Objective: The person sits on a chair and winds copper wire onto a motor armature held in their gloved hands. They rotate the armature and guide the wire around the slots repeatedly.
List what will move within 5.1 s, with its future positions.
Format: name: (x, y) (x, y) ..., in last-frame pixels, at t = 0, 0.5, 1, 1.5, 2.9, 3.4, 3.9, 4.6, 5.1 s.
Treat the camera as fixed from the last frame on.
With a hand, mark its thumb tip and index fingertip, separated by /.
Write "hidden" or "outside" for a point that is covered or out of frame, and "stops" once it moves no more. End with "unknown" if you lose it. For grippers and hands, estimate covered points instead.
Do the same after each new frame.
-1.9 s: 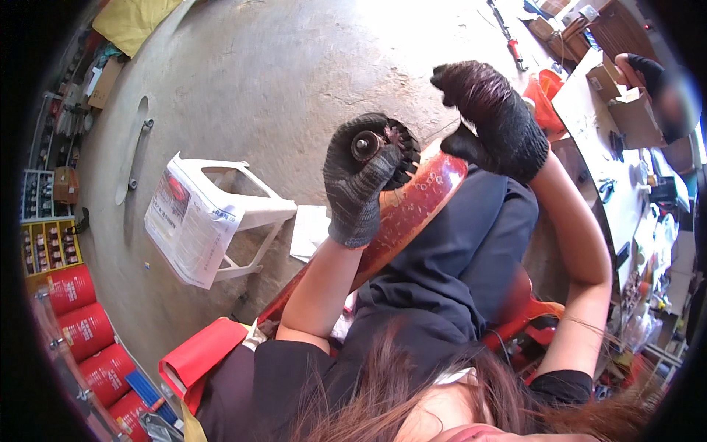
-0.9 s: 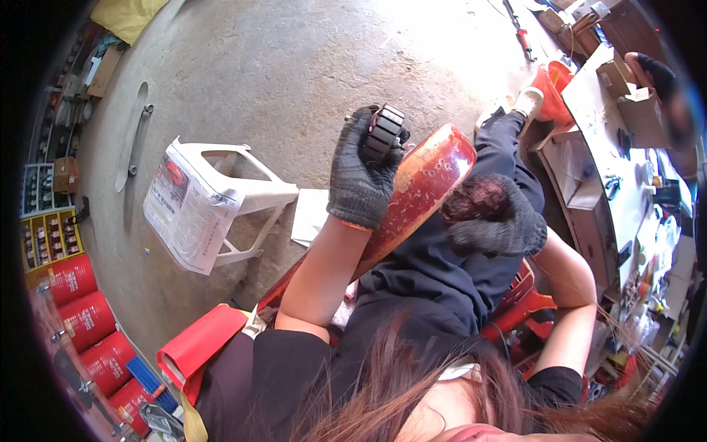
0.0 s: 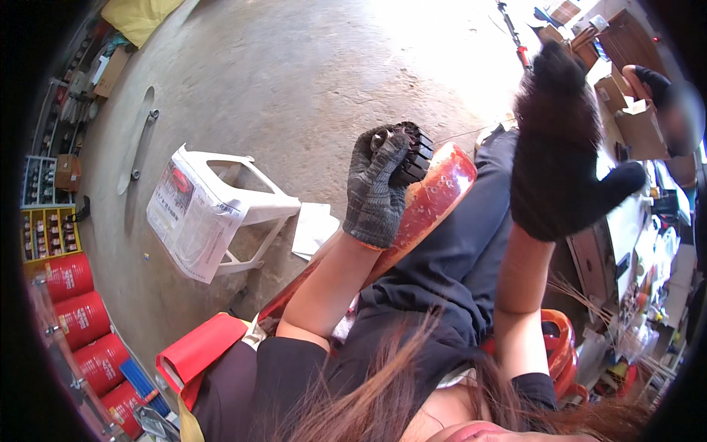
slotted motor armature: (405, 152) (378, 144) (418, 168) (387, 144) (426, 182) (389, 153) (401, 150) (398, 155) (424, 173)
coil of copper wire: (556, 110) (464, 152) (562, 118) (528, 250) (537, 190) (531, 207) (508, 130) (464, 150) (545, 125)
left hand: (400, 140)/(397, 132) (381, 136)/(371, 126) (424, 168)/(420, 146) (354, 128)/(379, 119) (422, 177)/(436, 158) (387, 137)/(387, 133) (421, 151)/(400, 134) (402, 152)/(389, 134) (436, 179)/(430, 152)
right hand: (638, 169)/(576, 69) (440, 177)/(448, 161) (517, 113)/(529, 99) (522, 291)/(516, 278) (571, 192)/(554, 178) (583, 212)/(563, 185) (469, 170)/(496, 78) (440, 162)/(438, 140) (506, 121)/(507, 91)

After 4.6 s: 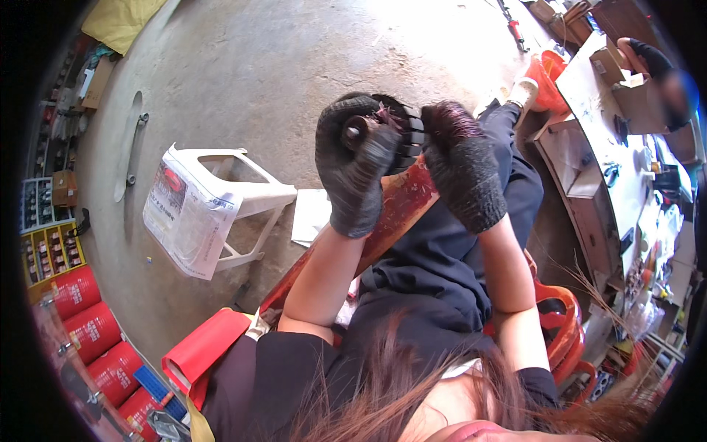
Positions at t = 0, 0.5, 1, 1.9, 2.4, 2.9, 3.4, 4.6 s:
slotted motor armature: (383, 134) (413, 151) (379, 128) (386, 135) (381, 124) (368, 132) (411, 177) (439, 199)
coil of copper wire: (455, 125) (540, 95) (462, 219) (591, 174) (468, 119) (527, 149) (507, 168) (486, 135)
left hand: (386, 131)/(372, 113) (426, 157)/(418, 129) (375, 115)/(369, 110) (390, 122)/(382, 118) (392, 126)/(372, 106) (329, 114)/(357, 99) (391, 188)/(422, 122) (448, 228)/(465, 167)
right hand: (430, 139)/(427, 116) (497, 92)/(496, 61) (448, 239)/(450, 230) (618, 206)/(599, 143) (427, 165)/(432, 113) (507, 146)/(500, 157) (507, 168)/(499, 205) (509, 99)/(482, 101)

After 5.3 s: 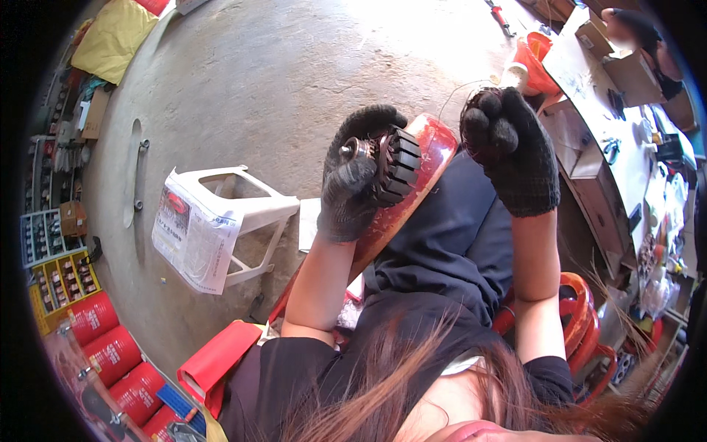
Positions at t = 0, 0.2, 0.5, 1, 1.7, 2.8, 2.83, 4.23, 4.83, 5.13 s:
slotted motor armature: (390, 165) (379, 161) (351, 148) (352, 144) (361, 138) (363, 139) (364, 139) (368, 142) stops
coil of copper wire: (486, 116) (501, 116) (487, 122) (480, 122) (487, 120) (491, 164) (491, 165) (474, 155) (475, 172) (474, 171)
left hand: (368, 155)/(386, 113) (339, 146)/(379, 109) (308, 132)/(367, 103) (308, 132)/(370, 106) (329, 124)/(357, 106) (377, 142)/(362, 111) (379, 142)/(362, 112) (381, 147)/(372, 116) (390, 145)/(379, 117) (387, 145)/(378, 117)
right hand: (515, 95)/(494, 104) (499, 105)/(473, 125) (483, 115)/(453, 130) (465, 120)/(442, 124) (447, 130)/(450, 124) (473, 191)/(465, 186) (474, 189)/(466, 185) (461, 166)/(454, 186) (464, 194)/(458, 204) (467, 202)/(460, 208)

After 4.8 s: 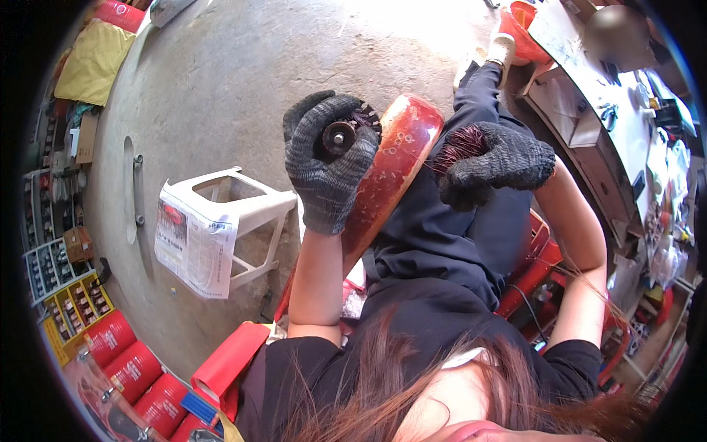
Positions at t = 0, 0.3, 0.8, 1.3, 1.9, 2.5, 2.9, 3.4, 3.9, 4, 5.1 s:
slotted motor armature: (349, 131) (349, 131) (355, 131) (377, 138) (389, 149) (370, 132) (344, 130) (369, 141) (399, 151) (394, 155) (361, 134)
coil of copper wire: (462, 150) (460, 150) (467, 146) (468, 107) (456, 71) (508, 79) (466, 83) (498, 87) (501, 96) (476, 112) (499, 106)
left hand: (368, 131)/(351, 104) (365, 132)/(351, 104) (374, 132)/(359, 102) (397, 149)/(377, 108) (405, 161)/(389, 107) (364, 133)/(356, 100) (349, 127)/(326, 98) (392, 149)/(364, 104) (415, 161)/(385, 112) (416, 160)/(377, 113) (377, 130)/(357, 102)
right hand: (451, 175)/(448, 186) (454, 184)/(450, 190) (467, 166)/(458, 184) (508, 86)/(484, 103) (496, 44)/(475, 51) (487, 78)/(454, 49) (419, 100)/(417, 81) (504, 76)/(483, 65) (476, 82)/(455, 60) (428, 105)/(425, 84) (528, 111)/(509, 100)

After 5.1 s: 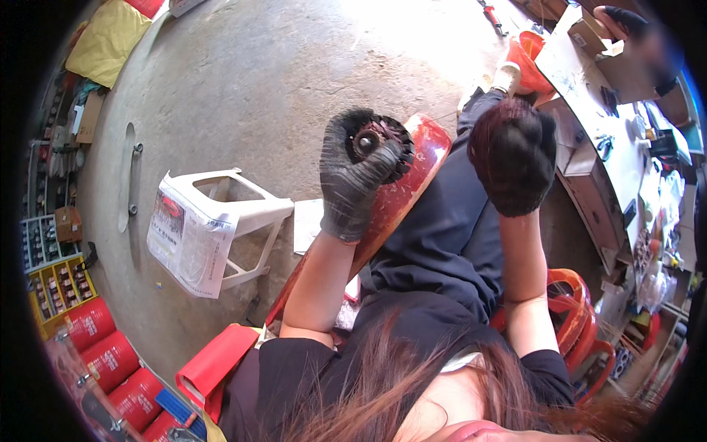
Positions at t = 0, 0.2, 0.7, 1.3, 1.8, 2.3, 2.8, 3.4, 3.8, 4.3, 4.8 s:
slotted motor armature: (378, 147) (395, 152) (395, 163) (407, 156) (418, 177) (403, 159) (410, 162) (396, 165) (409, 165) (402, 182) (380, 144)
coil of copper wire: (507, 133) (504, 92) (471, 121) (484, 153) (495, 130) (505, 116) (492, 109) (469, 136) (470, 152) (502, 137) (516, 187)
left hand: (394, 144)/(376, 116) (419, 165)/(389, 124) (418, 181)/(392, 121) (422, 169)/(398, 125) (435, 193)/(421, 137) (427, 180)/(403, 124) (431, 184)/(409, 127) (423, 174)/(386, 121) (423, 168)/(403, 124) (423, 198)/(402, 130) (398, 149)/(373, 116)
right hand: (533, 139)/(517, 128) (560, 92)/(539, 79) (444, 133)/(435, 132) (516, 140)/(501, 135) (529, 117)/(516, 112) (536, 111)/(533, 112) (534, 98)/(515, 109) (433, 140)/(432, 144) (441, 162)/(437, 178) (519, 132)/(502, 146) (518, 206)/(526, 168)

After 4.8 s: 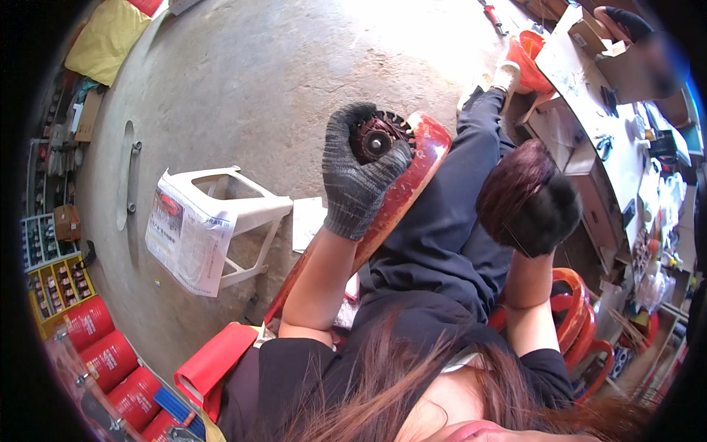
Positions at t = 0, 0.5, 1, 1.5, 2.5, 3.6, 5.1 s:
slotted motor armature: (381, 140) (418, 172) (405, 155) (374, 145) (387, 148) (378, 155) (356, 137)
coil of copper wire: (517, 185) (545, 80) (490, 187) (517, 115) (497, 174) (480, 127) (548, 181)
left hand: (399, 146)/(375, 113) (434, 186)/(416, 128) (423, 171)/(403, 122) (400, 153)/(367, 107) (405, 159)/(380, 110) (389, 167)/(367, 106) (375, 133)/(348, 110)
right hand: (518, 204)/(527, 166) (543, 68)/(525, 53) (475, 222)/(473, 194) (488, 135)/(474, 114) (476, 201)/(489, 192) (454, 126)/(439, 125) (561, 174)/(560, 156)

